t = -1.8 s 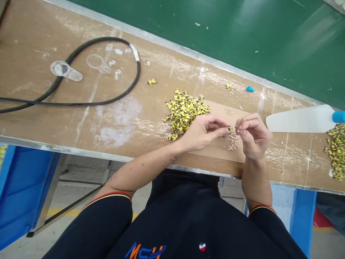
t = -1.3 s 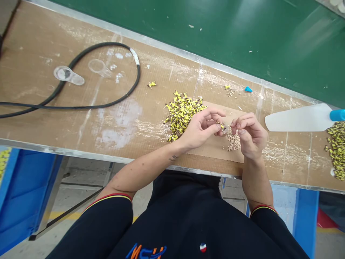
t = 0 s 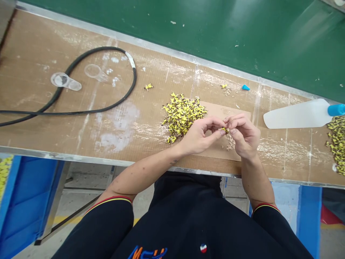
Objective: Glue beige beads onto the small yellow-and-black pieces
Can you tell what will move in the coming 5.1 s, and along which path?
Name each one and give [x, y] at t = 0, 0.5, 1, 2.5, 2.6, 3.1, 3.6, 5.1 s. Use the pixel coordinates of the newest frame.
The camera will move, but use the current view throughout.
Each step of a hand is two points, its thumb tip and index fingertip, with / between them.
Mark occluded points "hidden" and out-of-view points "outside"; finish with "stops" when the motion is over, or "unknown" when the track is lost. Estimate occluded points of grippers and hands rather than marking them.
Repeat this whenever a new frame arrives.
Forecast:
small yellow-and-black piece: [226, 129] [225, 129] [224, 128] [146, 84] [150, 86] hidden hidden hidden
left hand: [229, 133]/[226, 131] [229, 132]/[226, 131] [223, 131]/[223, 131] [143, 85]/[147, 86] [145, 88]/[149, 89] [147, 86]/[151, 83] [173, 98]/[177, 99] [222, 136]/[225, 140]
right hand: [229, 129]/[227, 131] [226, 129]/[224, 130] [224, 129]/[223, 129] [241, 121]/[241, 126] [238, 124]/[238, 128] [245, 122]/[245, 125] [240, 127]/[239, 127] [242, 137]/[241, 140]

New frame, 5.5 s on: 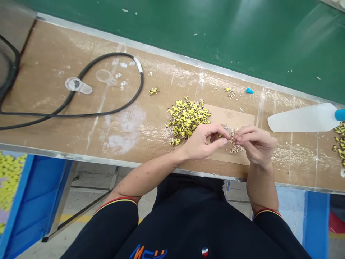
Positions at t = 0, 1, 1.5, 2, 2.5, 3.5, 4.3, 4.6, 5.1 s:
small yellow-and-black piece: [220, 135] [213, 122] [209, 115] [213, 117] [220, 129] [229, 135] [228, 136] [228, 137] hidden
tiny beige bead: [234, 139] [230, 139] [230, 130] [228, 131] [239, 135] [231, 136] hidden hidden hidden
left hand: [229, 141]/[229, 143] [229, 140]/[228, 142] [210, 117]/[221, 109] [219, 122]/[221, 113] [232, 140]/[224, 130] [233, 141]/[231, 136] [229, 139]/[229, 140] [226, 139]/[226, 140] [172, 92]/[175, 90]
right hand: [236, 141]/[235, 144] [229, 141]/[229, 143] [234, 133]/[233, 136] [231, 132]/[230, 135] [239, 134]/[240, 138] [233, 135]/[233, 138] [228, 137]/[229, 139] [227, 138]/[228, 139] [257, 129]/[253, 132]

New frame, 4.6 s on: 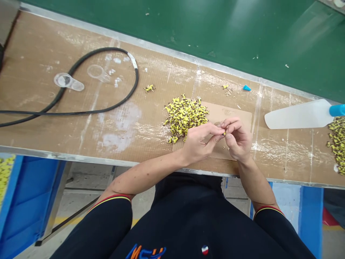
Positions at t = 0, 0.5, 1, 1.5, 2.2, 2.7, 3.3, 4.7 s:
small yellow-and-black piece: hidden hidden hidden hidden [181, 99] [210, 128] hidden [214, 133]
tiny beige bead: hidden hidden hidden hidden hidden [244, 128] [227, 139] [226, 136]
left hand: [224, 136]/[224, 137] [168, 89]/[170, 87] [148, 86]/[149, 78] [185, 108]/[187, 109] [179, 101]/[178, 101] [210, 122]/[206, 129] [228, 142]/[223, 144] [228, 135]/[221, 139]
right hand: [224, 135]/[225, 136] [254, 126]/[250, 129] [244, 126]/[244, 131] [236, 132]/[233, 133] [245, 131]/[245, 133] [242, 133]/[243, 134] [224, 143]/[225, 144] [228, 136]/[225, 137]

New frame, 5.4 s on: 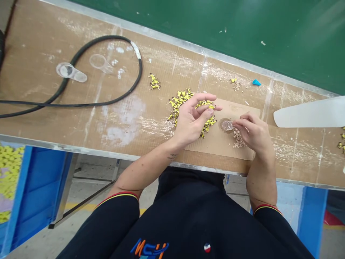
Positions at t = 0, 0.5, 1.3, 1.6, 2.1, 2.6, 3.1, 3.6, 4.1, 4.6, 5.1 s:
small yellow-and-black piece: [211, 107] [212, 108] [226, 125] [229, 126] [230, 128] [233, 130] [231, 129] [230, 128] [225, 122] hidden hidden
tiny beige bead: [232, 124] [234, 124] [244, 128] [243, 128] [238, 130] [234, 130] hidden hidden hidden hidden hidden
left hand: [218, 111]/[215, 102] [223, 113]/[214, 105] [234, 128]/[218, 123] [234, 130]/[222, 126] [236, 134]/[231, 127] [237, 134]/[230, 131] [236, 134]/[231, 132] [227, 131]/[229, 133] [226, 122]/[223, 120] [145, 76]/[145, 73] [182, 104]/[187, 101]
right hand: [234, 124]/[232, 125] [236, 123]/[234, 125] [245, 126]/[242, 127] [244, 128]/[242, 129] [240, 130]/[238, 131] [234, 130]/[234, 132] [232, 129]/[231, 130] [230, 129]/[228, 131] [253, 126]/[247, 120] [247, 125]/[248, 128] [245, 130]/[244, 133]

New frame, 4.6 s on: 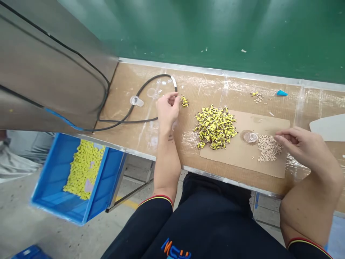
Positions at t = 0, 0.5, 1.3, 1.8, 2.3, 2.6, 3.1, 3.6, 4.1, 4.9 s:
small yellow-and-black piece: hidden hidden hidden [203, 106] [207, 111] [217, 119] [241, 136] [245, 135] [242, 129] [242, 127]
tiny beige bead: hidden hidden hidden hidden hidden [278, 134] [273, 139] [268, 137] [258, 135] [254, 133]
left hand: [178, 98]/[178, 95] [206, 117]/[210, 114] [202, 113]/[202, 116] [201, 110]/[199, 112] [215, 116]/[196, 119] [223, 123]/[215, 119] [250, 144]/[237, 136] [251, 138]/[241, 135] [247, 133]/[242, 130] [245, 130]/[242, 130]
right hand: [273, 135]/[276, 139] [271, 141]/[271, 144] [271, 141]/[272, 143] [273, 140]/[271, 140] [273, 140]/[271, 143] [279, 137]/[276, 136] [278, 140]/[278, 141] [273, 139]/[274, 140] [259, 135]/[257, 136] [255, 134]/[252, 134]

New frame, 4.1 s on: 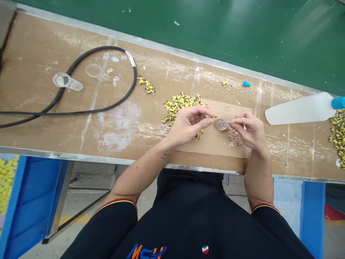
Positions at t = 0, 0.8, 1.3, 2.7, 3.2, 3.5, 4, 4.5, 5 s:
small yellow-and-black piece: [213, 118] [213, 116] [212, 116] [223, 128] [223, 127] [223, 127] [222, 128] [220, 128] [219, 129]
left hand: [218, 122]/[213, 119] [215, 118]/[214, 119] [217, 122]/[210, 114] [225, 130]/[225, 127] [222, 130]/[222, 119] [222, 131]/[221, 117] [218, 130]/[224, 123] [220, 131]/[217, 132] [219, 132]/[216, 134]
right hand: [229, 124]/[227, 125] [225, 123]/[223, 124] [228, 122]/[227, 122] [224, 127]/[223, 127] [223, 127]/[223, 125] [223, 127]/[223, 128] [222, 128]/[222, 129] [221, 129]/[220, 130] [220, 130]/[219, 132]

